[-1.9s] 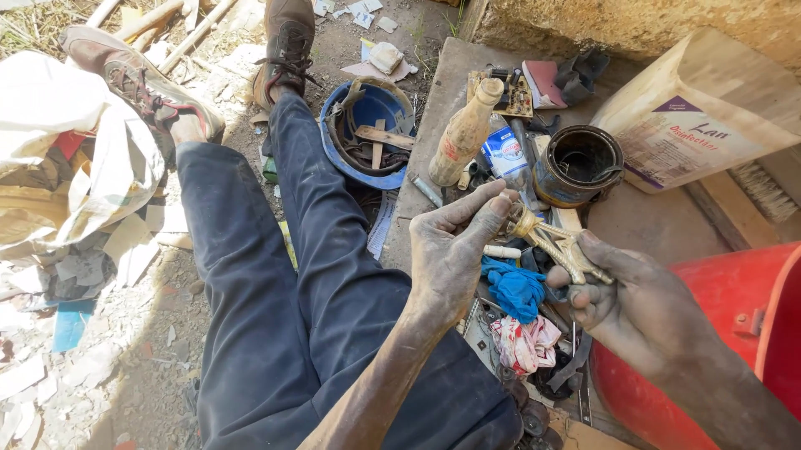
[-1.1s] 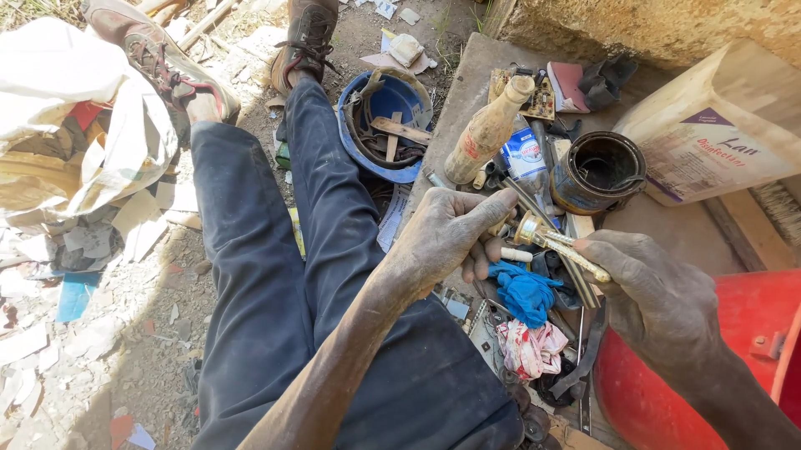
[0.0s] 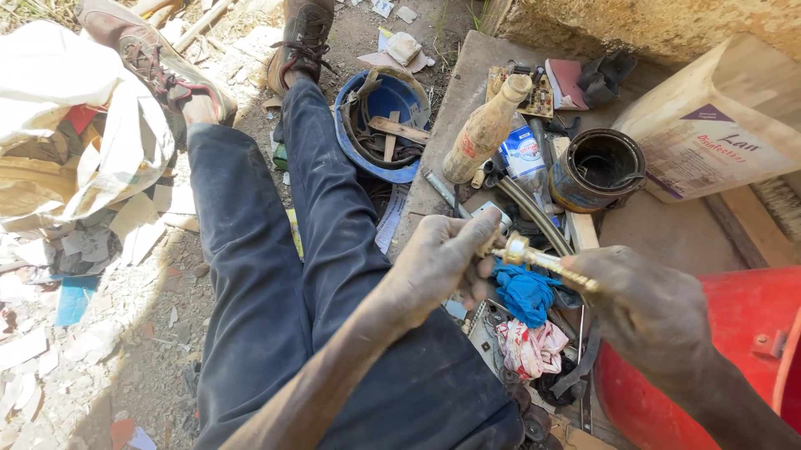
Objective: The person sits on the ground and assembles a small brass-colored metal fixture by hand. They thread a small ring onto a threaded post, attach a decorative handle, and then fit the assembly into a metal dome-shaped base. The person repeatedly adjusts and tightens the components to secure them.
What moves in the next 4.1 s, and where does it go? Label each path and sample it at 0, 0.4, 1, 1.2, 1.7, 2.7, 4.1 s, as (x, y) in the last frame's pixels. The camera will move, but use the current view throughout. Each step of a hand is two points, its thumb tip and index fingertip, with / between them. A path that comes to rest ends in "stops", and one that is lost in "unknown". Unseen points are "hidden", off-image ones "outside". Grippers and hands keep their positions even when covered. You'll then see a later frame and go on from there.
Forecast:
brass decorative forked fixture: (546, 262) (544, 240) (549, 263) (546, 263) (546, 266) (544, 265) (555, 253)
left hand: (493, 216)/(495, 263) (480, 210)/(493, 229) (490, 240)/(507, 227) (494, 245)/(502, 220) (484, 260)/(519, 243) (479, 237)/(498, 222) (487, 227)/(507, 204)
right hand: (575, 287)/(570, 265) (591, 249)/(575, 209) (573, 259)/(552, 258) (572, 261)/(545, 259) (575, 265)/(557, 276) (553, 290)/(544, 262) (570, 278)/(555, 253)

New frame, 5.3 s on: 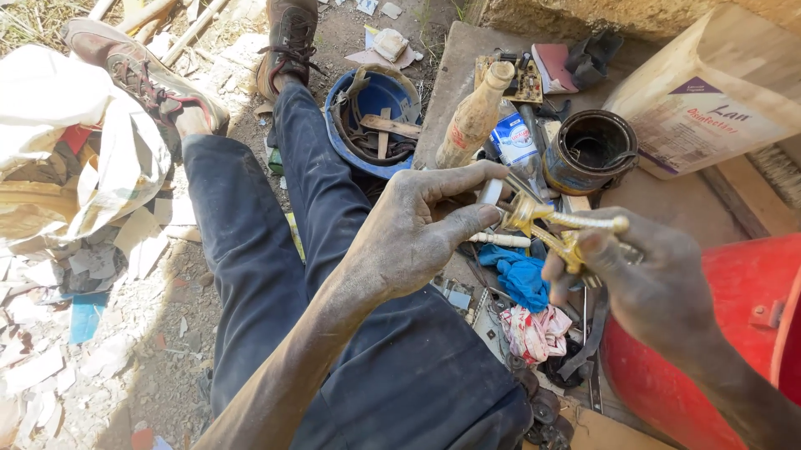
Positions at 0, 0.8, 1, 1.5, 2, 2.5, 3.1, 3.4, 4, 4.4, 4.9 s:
brass decorative forked fixture: (563, 230) (545, 229) (546, 228) (527, 245) (521, 255) (514, 254) (510, 254) (516, 240) (513, 254) (516, 248) (541, 238)
small white disc with center hole: (491, 194) (497, 184) (488, 190) (470, 219) (471, 215) (469, 213) (465, 209) (464, 208) (465, 230) (455, 220) (444, 222)
left hand: (491, 216)/(508, 177) (493, 197)/(495, 152) (473, 200)/(502, 164) (467, 193)/(489, 178) (473, 191)/(486, 171) (458, 178)/(470, 161) (459, 174)/(475, 165) (456, 196)/(477, 187) (467, 244)/(485, 217) (457, 229)/(466, 202) (469, 239)/(456, 205)
right hand: (580, 243)/(565, 242) (579, 230)/(559, 247) (561, 243)/(543, 237) (551, 250)/(531, 255) (549, 252)/(531, 267) (543, 257)/(527, 278) (538, 252)/(529, 277) (541, 245)/(521, 250) (544, 246)/(521, 264) (530, 273)/(515, 235) (549, 259)/(539, 235)

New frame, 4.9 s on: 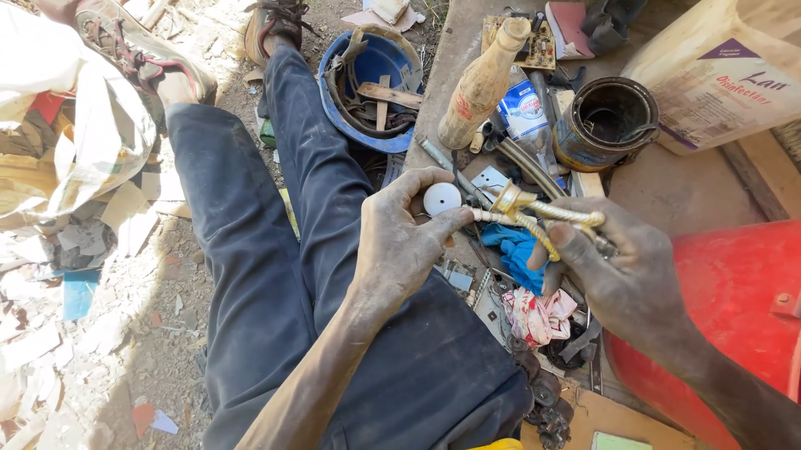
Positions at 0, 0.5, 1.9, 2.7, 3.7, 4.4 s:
brass decorative forked fixture: (546, 216) (529, 225) (509, 234) (517, 242) (510, 230) (502, 229)
left hand: (468, 218)/(455, 181) (462, 210)/(472, 171) (462, 168)/(488, 159) (469, 178)/(490, 151) (452, 178)/(469, 150) (445, 180)/(459, 151)
right hand: (553, 239)/(543, 213) (537, 250)/(532, 225) (520, 259)/(518, 224) (547, 238)/(522, 246) (541, 221)/(514, 226) (524, 254)/(508, 221)

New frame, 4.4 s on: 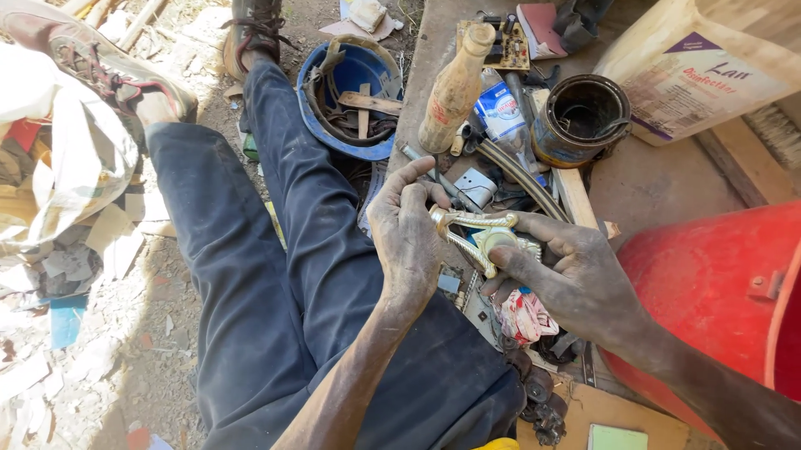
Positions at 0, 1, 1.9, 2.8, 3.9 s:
brass decorative forked fixture: (478, 235) (488, 234) (469, 229) (510, 216) (446, 231)
left hand: (420, 190)/(433, 161) (430, 191)/(441, 161) (420, 188)/(427, 157) (427, 166)/(448, 123) (413, 172)/(412, 142)
right hand: (500, 259)/(484, 227) (518, 232)/(490, 237) (498, 258)/(480, 222) (540, 216)/(523, 229) (496, 269)/(465, 231)

